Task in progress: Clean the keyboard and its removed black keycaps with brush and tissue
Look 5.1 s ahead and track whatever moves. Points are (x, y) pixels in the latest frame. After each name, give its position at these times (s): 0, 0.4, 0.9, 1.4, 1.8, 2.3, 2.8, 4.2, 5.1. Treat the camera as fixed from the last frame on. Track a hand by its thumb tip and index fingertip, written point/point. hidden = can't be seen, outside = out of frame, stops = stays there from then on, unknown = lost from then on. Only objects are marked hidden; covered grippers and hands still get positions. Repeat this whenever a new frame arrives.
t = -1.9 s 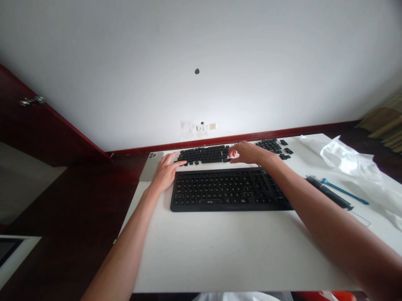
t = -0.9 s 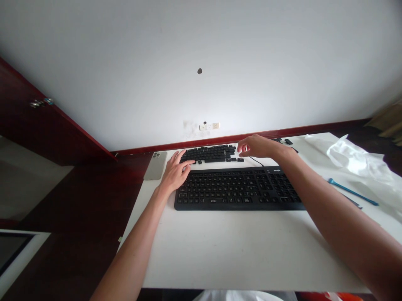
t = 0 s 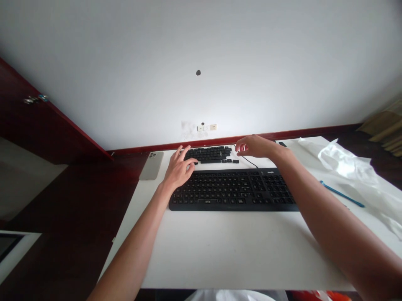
right hand: (238, 154)/(237, 154) (232, 153)/(229, 156) (218, 162)/(212, 161) (214, 165)/(209, 162) (213, 164)/(208, 164) (212, 165)/(207, 164) (212, 165)/(207, 164) (229, 159)/(223, 163) (233, 158)/(229, 160)

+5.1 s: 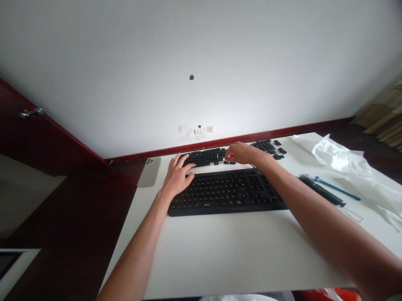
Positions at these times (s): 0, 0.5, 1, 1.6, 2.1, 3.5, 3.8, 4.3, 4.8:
left hand: (191, 172)/(196, 167) (191, 172)/(197, 167) (192, 172)/(197, 167) (190, 171)/(195, 166) (189, 167)/(195, 169) (181, 168)/(186, 173) (186, 169)/(190, 175) stops
right hand: (230, 159)/(226, 161) (226, 160)/(220, 164) (223, 160)/(218, 164) (236, 159)/(231, 162) (229, 159)/(225, 163) (273, 207)/(276, 191) (262, 217)/(264, 192) (246, 209)/(243, 196) (244, 205)/(242, 191)

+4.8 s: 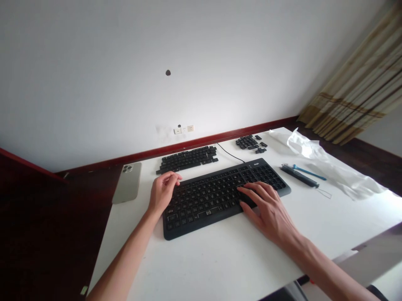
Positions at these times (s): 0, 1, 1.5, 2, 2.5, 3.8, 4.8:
right hand: (242, 203)/(238, 189) (284, 185)/(278, 178) (286, 184)/(286, 187) (287, 184)/(286, 186) (294, 186)/(284, 187) (220, 203)/(204, 219) (226, 197)/(230, 209)

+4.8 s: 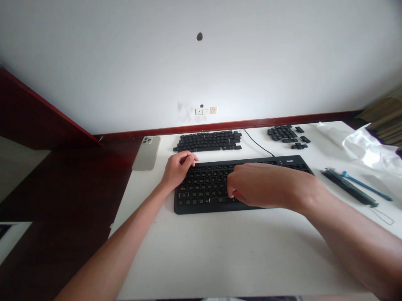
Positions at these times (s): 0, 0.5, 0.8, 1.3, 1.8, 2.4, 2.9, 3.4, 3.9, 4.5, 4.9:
blue cleaning brush: (366, 186) (366, 186) (366, 186) (366, 186) (366, 186) (366, 186) (366, 186) (366, 186) (366, 186) (366, 186) (367, 168)
small black keycap: (175, 150) (175, 150) (175, 150) (176, 150) (179, 154) (179, 150) (194, 164) (198, 163) (200, 161) (207, 166) (212, 170)
left hand: (194, 156)/(197, 163) (194, 155)/(197, 162) (190, 151)/(196, 162) (172, 151)/(175, 149) (178, 158)/(180, 154) (186, 153)/(185, 149) (201, 167)/(197, 155) (201, 163)/(197, 159) (203, 165)/(198, 158) (210, 169)/(207, 164) (212, 173)/(213, 168)
right hand: (245, 189)/(248, 204) (215, 207)/(222, 197) (214, 208)/(216, 204) (211, 179)/(211, 178) (213, 177)/(213, 176) (203, 168)/(193, 156) (200, 165)/(195, 168) (200, 163)/(199, 160) (204, 155)/(204, 155) (365, 183)/(369, 181) (358, 167)/(364, 173)

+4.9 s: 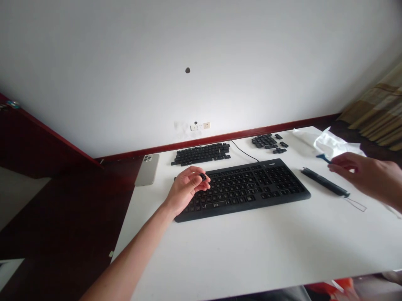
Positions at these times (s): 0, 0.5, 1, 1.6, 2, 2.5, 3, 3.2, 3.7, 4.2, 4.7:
blue cleaning brush: (333, 164) (239, 150) (248, 171) (242, 177) (244, 185) (244, 188) (242, 193) (246, 189) (242, 191) stops
small black keycap: (203, 176) (209, 184) (214, 187) (214, 187) (218, 196) (217, 204) stops
left hand: (202, 178)/(204, 175) (207, 184)/(206, 181) (217, 192)/(211, 184) (218, 194)/(211, 187) (219, 203)/(215, 194) (219, 213)/(216, 202) stops
right hand: (325, 164)/(334, 168) (246, 150)/(237, 145) (243, 172)/(237, 173) (238, 175)/(235, 184) (239, 185)/(238, 193) (238, 190)/(237, 198) (238, 194)/(237, 200) (240, 190)/(239, 198) (237, 191)/(236, 199) stops

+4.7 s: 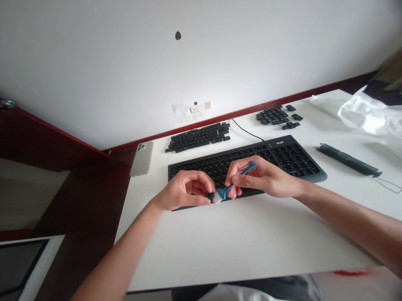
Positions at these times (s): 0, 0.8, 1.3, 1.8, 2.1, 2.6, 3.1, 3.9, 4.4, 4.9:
blue cleaning brush: (236, 181) (228, 191) (198, 217) (195, 224) (194, 221) (193, 221) (193, 226) (193, 227) (191, 233) (195, 221)
small black keycap: (210, 196) (192, 186) (178, 229) (179, 229) (179, 228) (180, 228) (179, 236) (180, 233) stops
left hand: (211, 206)/(208, 194) (192, 194)/(186, 187) (177, 234)/(177, 223) (178, 232)/(178, 229) (179, 232)/(177, 229) (182, 232)/(178, 230) (180, 242)/(178, 228) (183, 237)/(179, 232) (183, 235)/(178, 232) (183, 236)/(173, 238)
right hand: (230, 182)/(229, 189) (223, 192)/(219, 197) (190, 218)/(188, 222) (190, 229)/(185, 232) (190, 229)/(184, 232) (189, 230)/(183, 234) (190, 235)/(186, 237) (190, 238)/(184, 238) (191, 240)/(182, 241) (191, 230)/(181, 229)

